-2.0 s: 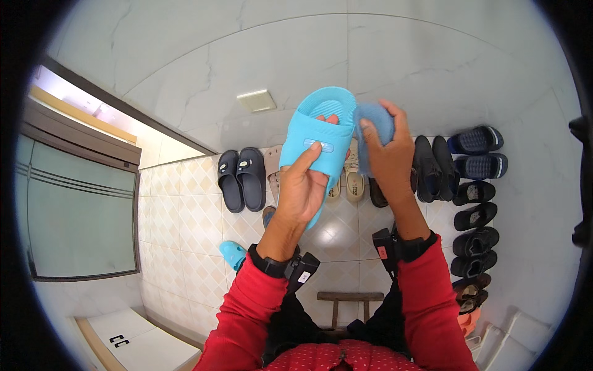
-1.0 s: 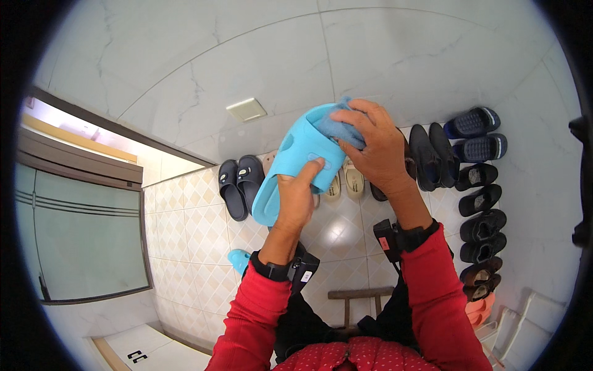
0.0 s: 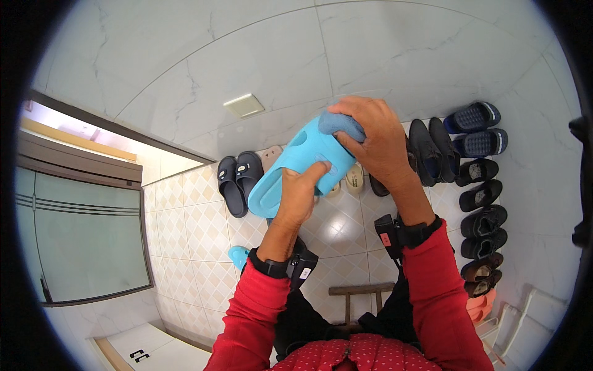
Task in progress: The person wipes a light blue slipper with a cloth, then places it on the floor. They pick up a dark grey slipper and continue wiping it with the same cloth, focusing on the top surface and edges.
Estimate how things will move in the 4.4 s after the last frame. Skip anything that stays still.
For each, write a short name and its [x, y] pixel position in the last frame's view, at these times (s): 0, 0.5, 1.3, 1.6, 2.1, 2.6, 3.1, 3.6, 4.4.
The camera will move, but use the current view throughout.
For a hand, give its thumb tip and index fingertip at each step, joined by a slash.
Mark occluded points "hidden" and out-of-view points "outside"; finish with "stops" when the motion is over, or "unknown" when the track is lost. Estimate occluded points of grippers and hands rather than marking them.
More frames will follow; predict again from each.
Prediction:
light blue slipper: [307, 159] [312, 159] [316, 148] [309, 152] [322, 152] [314, 156] [315, 153] [313, 153] [304, 143]
blue cloth: [340, 125] [365, 108] [376, 112] [344, 130] [371, 116] [344, 130] [388, 112] [352, 119] [339, 142]
left hand: [327, 165]/[326, 147] [334, 166]/[333, 152] [304, 149]/[311, 130] [296, 147]/[308, 129] [312, 152]/[323, 134] [303, 147]/[316, 131] [299, 147]/[310, 132] [299, 146]/[311, 129] [287, 138]/[300, 124]
right hand: [339, 133]/[336, 108] [358, 108]/[372, 93] [372, 97]/[382, 81] [334, 133]/[337, 100] [366, 99]/[377, 88] [332, 133]/[342, 102] [394, 88]/[398, 86] [338, 118]/[355, 102] [326, 143]/[339, 128]

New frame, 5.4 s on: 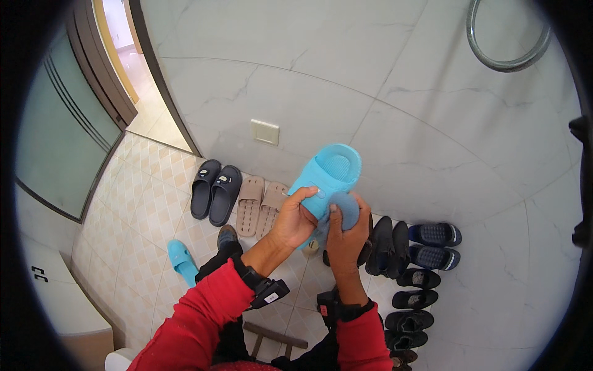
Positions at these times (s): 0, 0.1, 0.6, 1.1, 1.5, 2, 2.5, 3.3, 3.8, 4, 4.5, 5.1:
light blue slipper: [322, 184] [322, 186] [318, 188] [314, 193] [312, 196] [306, 194] [308, 199] [305, 205] [308, 202] [306, 202] [310, 205] [312, 209]
blue cloth: [341, 211] [345, 212] [365, 205] [360, 203] [356, 202] [342, 199] [357, 205] [343, 201] [367, 202] [346, 198] [371, 200] [374, 198]
left hand: [313, 188]/[323, 180] [316, 189]/[326, 183] [315, 193]/[322, 182] [330, 205]/[332, 191] [328, 208]/[332, 191] [318, 205]/[325, 180] [322, 211]/[329, 196] [326, 221]/[334, 210] [323, 217]/[330, 198] [322, 220]/[329, 202] [329, 222]/[333, 200] [330, 226]/[332, 199]
right hand: [334, 207]/[351, 196] [340, 204]/[355, 196] [371, 193]/[377, 189] [361, 194]/[372, 190] [349, 196]/[372, 187] [332, 203]/[352, 185] [350, 201]/[367, 186] [334, 201]/[354, 184] [365, 196]/[383, 188] [335, 203]/[357, 185] [366, 198]/[384, 187] [369, 195]/[387, 188]

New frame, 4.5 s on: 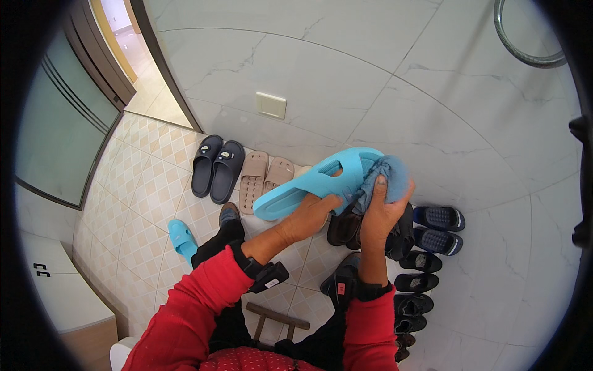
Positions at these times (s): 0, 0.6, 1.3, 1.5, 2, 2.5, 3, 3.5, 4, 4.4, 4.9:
light blue slipper: [320, 182] [321, 187] [321, 186] [325, 186] [332, 181] [335, 177] [333, 185] [333, 179] [334, 179] [340, 182] [323, 162]
blue cloth: [385, 179] [386, 177] [372, 175] [382, 176] [373, 178] [402, 182] [374, 172] [358, 174] [383, 175] [401, 177] [344, 179]
left hand: [340, 201]/[344, 177] [341, 205]/[343, 176] [347, 215]/[348, 205] [350, 211]/[350, 205] [343, 193]/[349, 180] [342, 189]/[345, 169] [336, 189]/[344, 177] [333, 184]/[341, 173] [332, 183]/[340, 174] [337, 186]/[345, 176] [324, 174]/[333, 170]
right hand: [379, 176]/[397, 166] [382, 173]/[400, 167] [365, 175]/[383, 163] [376, 175]/[396, 165] [361, 181]/[383, 162] [400, 175]/[409, 170] [367, 176]/[392, 162] [350, 182]/[377, 161] [375, 175]/[397, 164] [396, 170]/[412, 167] [339, 181]/[354, 166]

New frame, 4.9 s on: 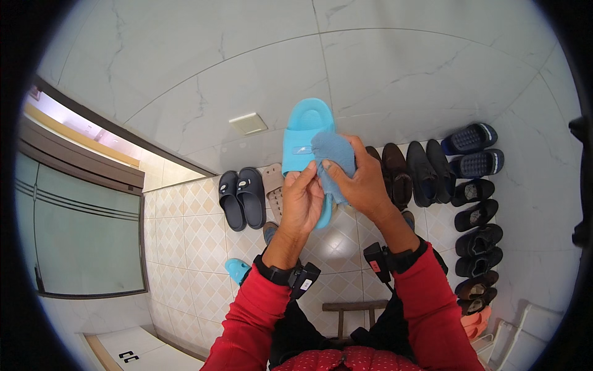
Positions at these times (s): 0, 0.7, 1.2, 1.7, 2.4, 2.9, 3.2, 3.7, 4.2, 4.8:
light blue slipper: [306, 153] [310, 154] [352, 165] [326, 164] [307, 148] [319, 150] [312, 149] [318, 150] [303, 156] [308, 154]
blue cloth: [334, 158] [336, 159] [394, 140] [376, 134] [316, 181] [331, 172] [324, 174] [329, 167] [321, 185] [329, 179]
left hand: [311, 164]/[319, 155] [313, 164]/[324, 159] [273, 154]/[292, 153] [289, 155]/[342, 152] [277, 154]/[318, 148] [298, 157]/[326, 153] [289, 155]/[322, 150] [293, 155]/[327, 154] [274, 151]/[316, 144] [283, 154]/[315, 145]
right hand: [328, 162]/[337, 140] [328, 163]/[339, 142] [386, 135]/[381, 127] [371, 128]/[377, 116] [316, 193]/[309, 166] [334, 169]/[334, 148] [321, 181]/[321, 153] [322, 172]/[328, 151] [327, 192]/[320, 172] [332, 185]/[327, 165]

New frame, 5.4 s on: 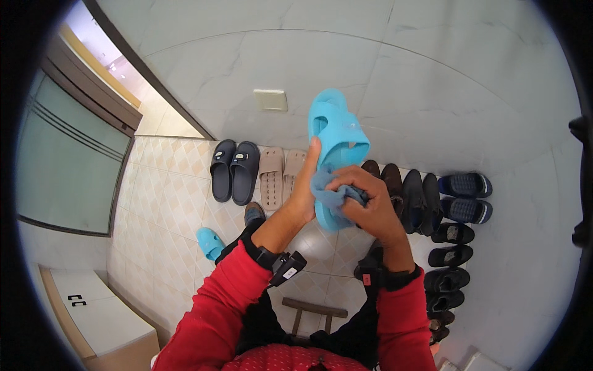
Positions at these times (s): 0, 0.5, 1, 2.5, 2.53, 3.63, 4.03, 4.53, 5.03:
light blue slipper: [336, 153] [339, 151] [322, 148] [334, 153] [335, 154] [330, 157] [335, 161] [335, 158] [345, 163]
blue cloth: [334, 192] [330, 183] [344, 237] [350, 166] [349, 165] [367, 195] [382, 162] [383, 172] [395, 165]
left hand: [312, 136]/[347, 146] [315, 136]/[349, 147] [292, 127]/[335, 139] [314, 137]/[340, 143] [317, 139]/[340, 144] [299, 132]/[343, 139] [308, 140]/[355, 152] [304, 141]/[351, 158] [309, 143]/[360, 167]
right hand: [345, 201]/[332, 181] [336, 199]/[327, 181] [357, 232]/[346, 231] [355, 186]/[349, 166] [355, 183]/[350, 162] [376, 193]/[369, 173] [385, 162]/[386, 139] [382, 172]/[380, 153] [397, 161]/[401, 143]

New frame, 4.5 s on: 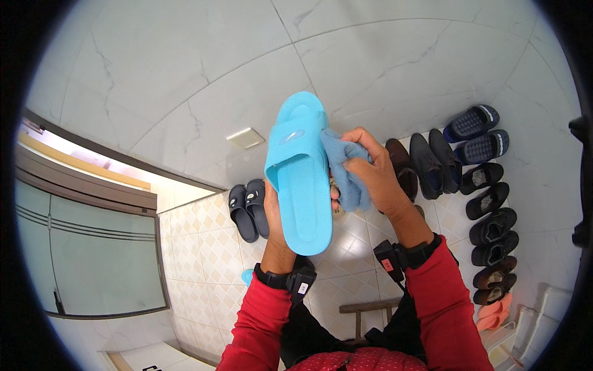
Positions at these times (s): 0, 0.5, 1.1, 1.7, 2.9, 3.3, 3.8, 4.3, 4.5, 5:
light blue slipper: [301, 172] [311, 173] [334, 181] [341, 187] [344, 181] [338, 179] [336, 179] [334, 179] [325, 183] [323, 181]
blue cloth: [346, 165] [355, 154] [371, 138] [371, 134] [391, 130] [364, 135] [364, 137] [370, 138] [341, 164] [352, 156]
left hand: [267, 171]/[317, 164] [270, 171]/[329, 169] [296, 183]/[339, 183] [329, 192]/[336, 176] [335, 197]/[330, 167] [323, 186]/[328, 168] [327, 182]/[324, 162] [327, 181]/[323, 162] [316, 175]/[326, 167] [302, 170]/[325, 175]
right hand: [344, 166]/[335, 150] [352, 149]/[352, 128] [373, 137]/[372, 120] [372, 134]/[373, 119] [385, 123]/[391, 111] [364, 141]/[366, 126] [364, 141]/[366, 128] [367, 140]/[369, 126] [347, 161]/[345, 147] [356, 150]/[357, 136]

